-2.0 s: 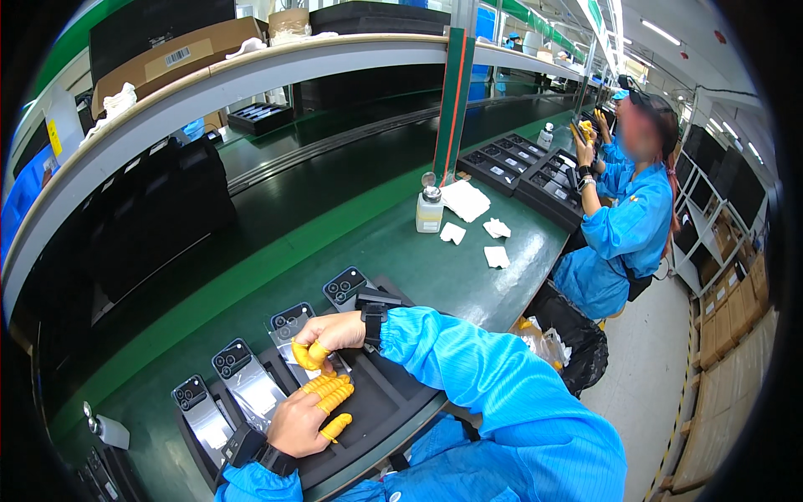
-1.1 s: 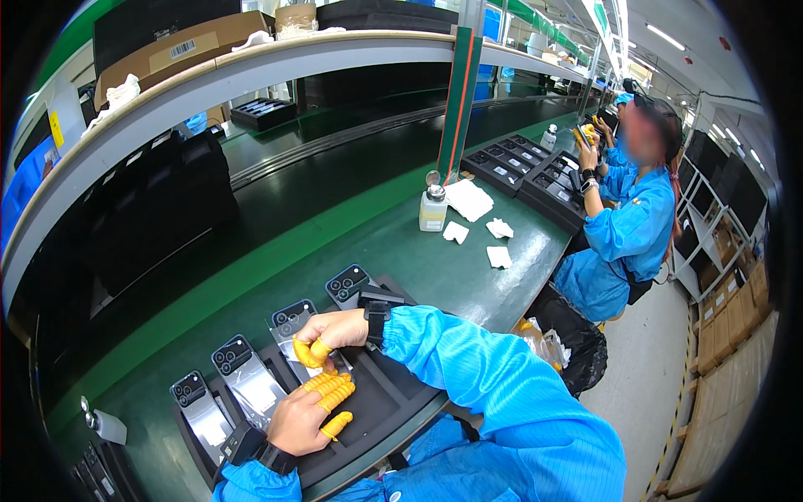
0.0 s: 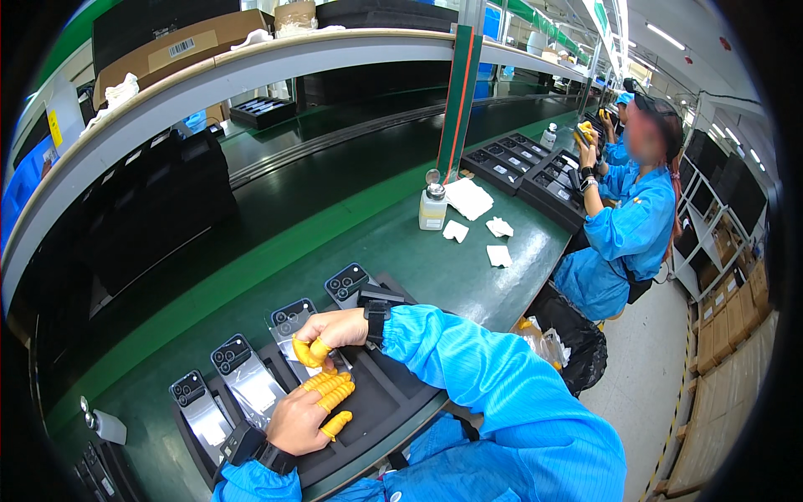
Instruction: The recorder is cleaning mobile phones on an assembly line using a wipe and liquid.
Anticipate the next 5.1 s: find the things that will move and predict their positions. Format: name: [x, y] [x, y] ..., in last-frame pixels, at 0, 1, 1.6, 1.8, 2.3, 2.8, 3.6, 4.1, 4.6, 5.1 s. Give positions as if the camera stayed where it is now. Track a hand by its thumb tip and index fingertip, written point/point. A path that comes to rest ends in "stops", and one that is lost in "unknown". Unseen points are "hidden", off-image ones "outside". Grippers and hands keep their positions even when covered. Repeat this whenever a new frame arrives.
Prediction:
clear protective film with white tab: [299, 341] [297, 342] [298, 342] [298, 341] [298, 341] [324, 328] [287, 315] [251, 367] [253, 365] [248, 376]
right hand: [309, 364]/[312, 367] [309, 363]/[312, 366] [310, 364]/[313, 367] [310, 365]/[313, 367] [309, 364]/[312, 367] [330, 293]/[317, 302] [287, 285]/[283, 285] [280, 425]/[278, 403] [295, 427]/[281, 412] [261, 379]/[262, 386]

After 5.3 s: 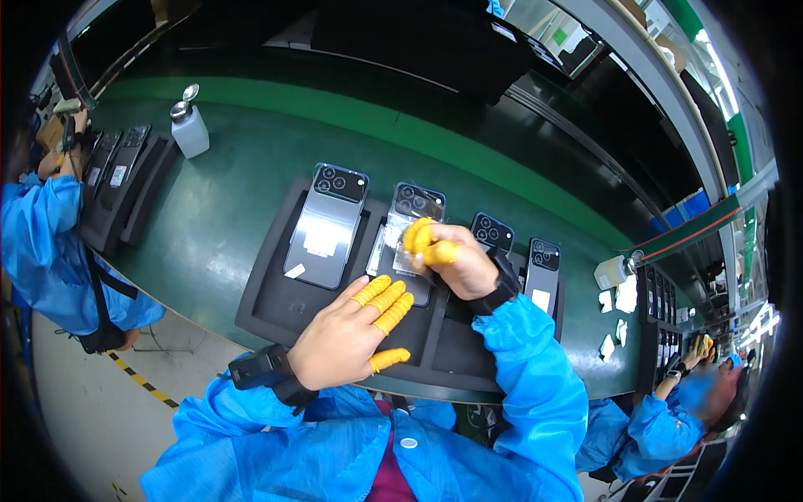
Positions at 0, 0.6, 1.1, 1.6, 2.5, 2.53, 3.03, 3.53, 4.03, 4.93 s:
clear protective film with white tab: [412, 233] [327, 201] [316, 209] [310, 216] [310, 200] [310, 199] [296, 190] [293, 187] [295, 191] [316, 205]
clear protective film with white tab: [325, 228] [325, 228] [325, 228] [325, 228] [291, 263] [290, 262] [284, 263] [300, 266] [283, 265] [298, 258]
left hand: [405, 357]/[408, 298] [392, 392]/[407, 351] [290, 373]/[302, 341] [269, 355]/[281, 338] [271, 274]/[265, 247] [271, 273]/[264, 247] [259, 278]/[250, 249] [286, 282]/[265, 257] [254, 274]/[248, 246] [271, 283]/[269, 253]
right hand: [426, 250]/[412, 251] [297, 268]/[298, 251] [273, 281]/[273, 263] [250, 249]/[256, 241] [274, 237]/[298, 222] [274, 238]/[298, 223] [262, 232]/[284, 221] [256, 231]/[278, 218] [259, 235]/[280, 224] [291, 249]/[311, 239]

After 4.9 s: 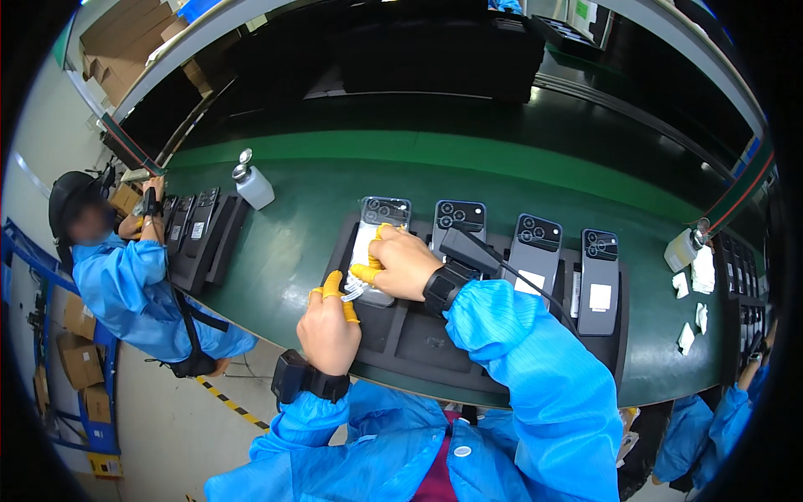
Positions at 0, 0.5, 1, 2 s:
clear protective film with white tab: [374, 233] [374, 232] [376, 228] [582, 187]
clear protective film with white tab: [360, 281] [360, 275] [367, 247] hidden
left hand: [341, 306]/[336, 279] [339, 300]/[335, 271] [353, 270]/[350, 240] [390, 310]/[378, 270]
right hand: [355, 275]/[374, 264] [360, 298]/[375, 269] [371, 273]/[376, 251] [634, 192]/[614, 168]

